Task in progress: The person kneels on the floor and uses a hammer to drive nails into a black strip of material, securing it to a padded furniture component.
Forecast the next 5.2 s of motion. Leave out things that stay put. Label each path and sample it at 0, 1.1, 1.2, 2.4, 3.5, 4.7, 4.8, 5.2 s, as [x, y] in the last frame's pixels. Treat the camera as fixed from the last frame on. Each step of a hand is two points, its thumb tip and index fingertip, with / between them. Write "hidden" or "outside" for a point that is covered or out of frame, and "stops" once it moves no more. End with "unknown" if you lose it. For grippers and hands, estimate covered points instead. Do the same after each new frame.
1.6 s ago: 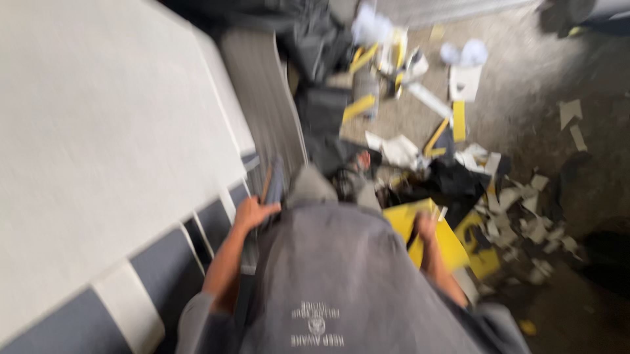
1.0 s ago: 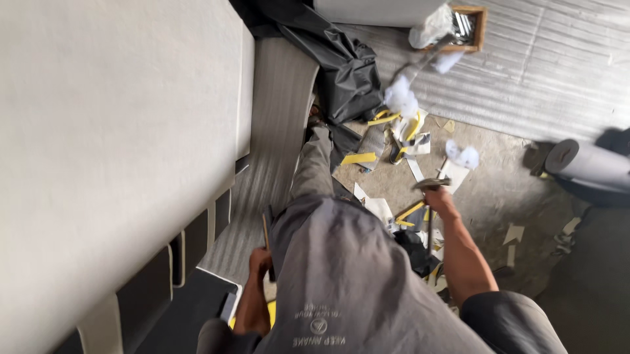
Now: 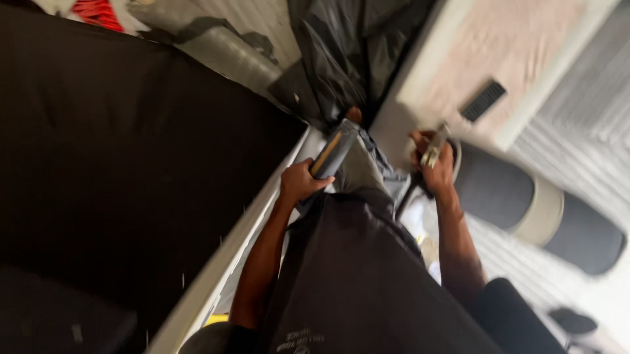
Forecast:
claw hammer: [421, 169] [415, 138] [419, 134] [449, 29] outside [342, 9] outside outside
wide dark gray fabric-covered strip: [330, 159] [278, 63] [271, 52] [244, 65] [182, 91] [160, 133] [135, 107] [183, 152]
left hand: [333, 176]/[314, 163] [290, 79]/[269, 79] [282, 65]/[259, 65] [254, 70]/[237, 85] [194, 87]/[195, 109] [174, 135]/[170, 150] [165, 130]/[160, 144] [193, 152]/[193, 165]
right hand: [415, 131]/[410, 135] [403, 133]/[400, 136] [408, 130]/[405, 132] [413, 31]/[407, 37] outside [321, 3]/outside outside outside

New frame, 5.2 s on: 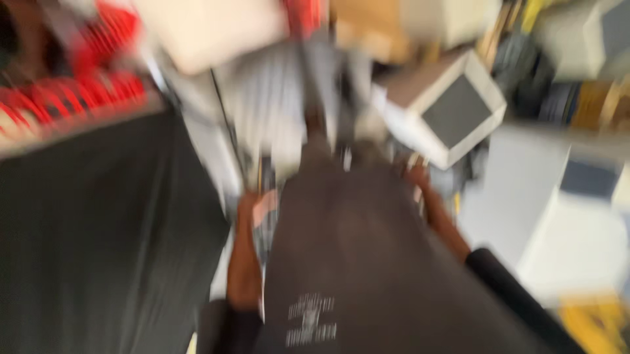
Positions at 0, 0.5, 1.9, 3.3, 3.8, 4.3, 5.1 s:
claw hammer: [413, 169] [363, 140] [229, 122] [251, 137] stops
wide dark gray fabric-covered strip: [264, 192] [272, 209] [192, 203] [242, 159] [231, 157] stops
left hand: [274, 202]/[258, 201] [282, 217]/[274, 219] [208, 209]/[204, 216] [226, 164]/[218, 161] [210, 160]/[215, 160] [213, 155]/[215, 155] [217, 160]/[219, 160]
right hand: [401, 167]/[400, 165] [355, 144]/[360, 140] [213, 132]/[213, 128] [253, 151]/[253, 145] [245, 143]/[246, 142] [247, 155]/[238, 142] [239, 159]/[230, 147]

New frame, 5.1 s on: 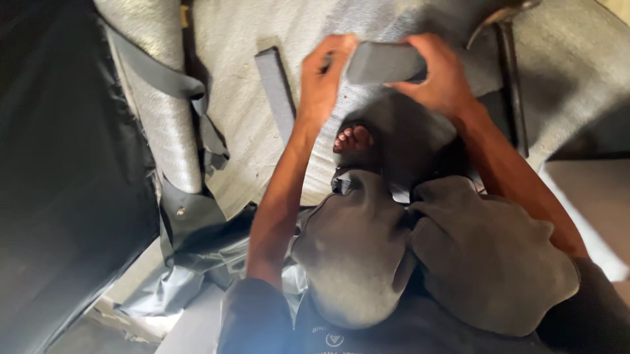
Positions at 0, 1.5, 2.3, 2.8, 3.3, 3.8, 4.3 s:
wide dark gray fabric-covered strip: [384, 63] hidden [430, 59] [451, 98] [498, 120] [490, 43] hidden
narrow gray fabric-covered strip: [278, 96] [150, 197] [262, 140] [334, 112] stops
bunch of metal nails: [325, 64] hidden hidden [399, 111] hidden hidden hidden
left hand: [347, 50]/[345, 52] [152, 179]/[168, 188] [269, 134]/[255, 149] [416, 114]/[413, 109] [503, 121]/[479, 125] [461, 41]/[430, 70] outside/[521, 7]
right hand: [392, 85]/[404, 39] [460, 38]/[499, 3] [416, 105]/[461, 65] [446, 136]/[476, 95] [491, 157]/[537, 121] outside unknown

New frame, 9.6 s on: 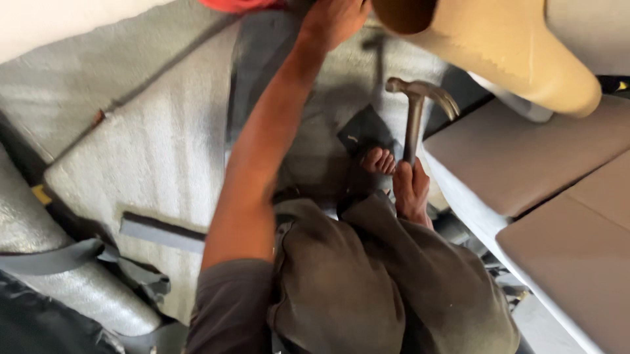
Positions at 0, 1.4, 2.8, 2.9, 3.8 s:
claw hammer: [414, 126] [396, 111] hidden hidden [379, 104]
wide dark gray fabric-covered strip: hidden [296, 68] hidden hidden [328, 4]
tan upholstery sheet: [492, 49] [492, 49] outside hidden hidden
right hand: [401, 164]/[397, 170] [396, 147]/[392, 150] [405, 207]/[400, 172] [379, 209]/[371, 178] [399, 136]/[407, 127]

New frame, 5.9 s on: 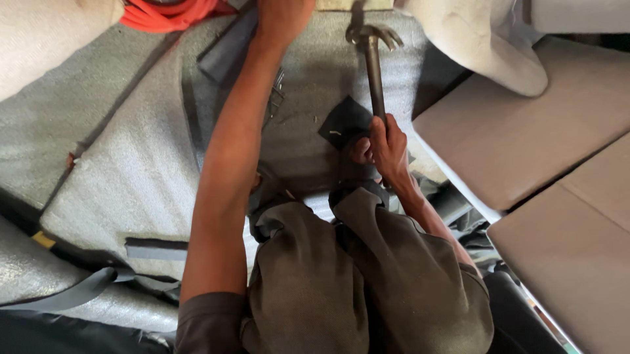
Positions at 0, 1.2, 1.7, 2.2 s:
claw hammer: [375, 79] [393, 61] [386, 58] [405, 47]
right hand: [376, 120]/[374, 133] [385, 105]/[381, 110] [384, 93]/[384, 101] [400, 95]/[394, 103]

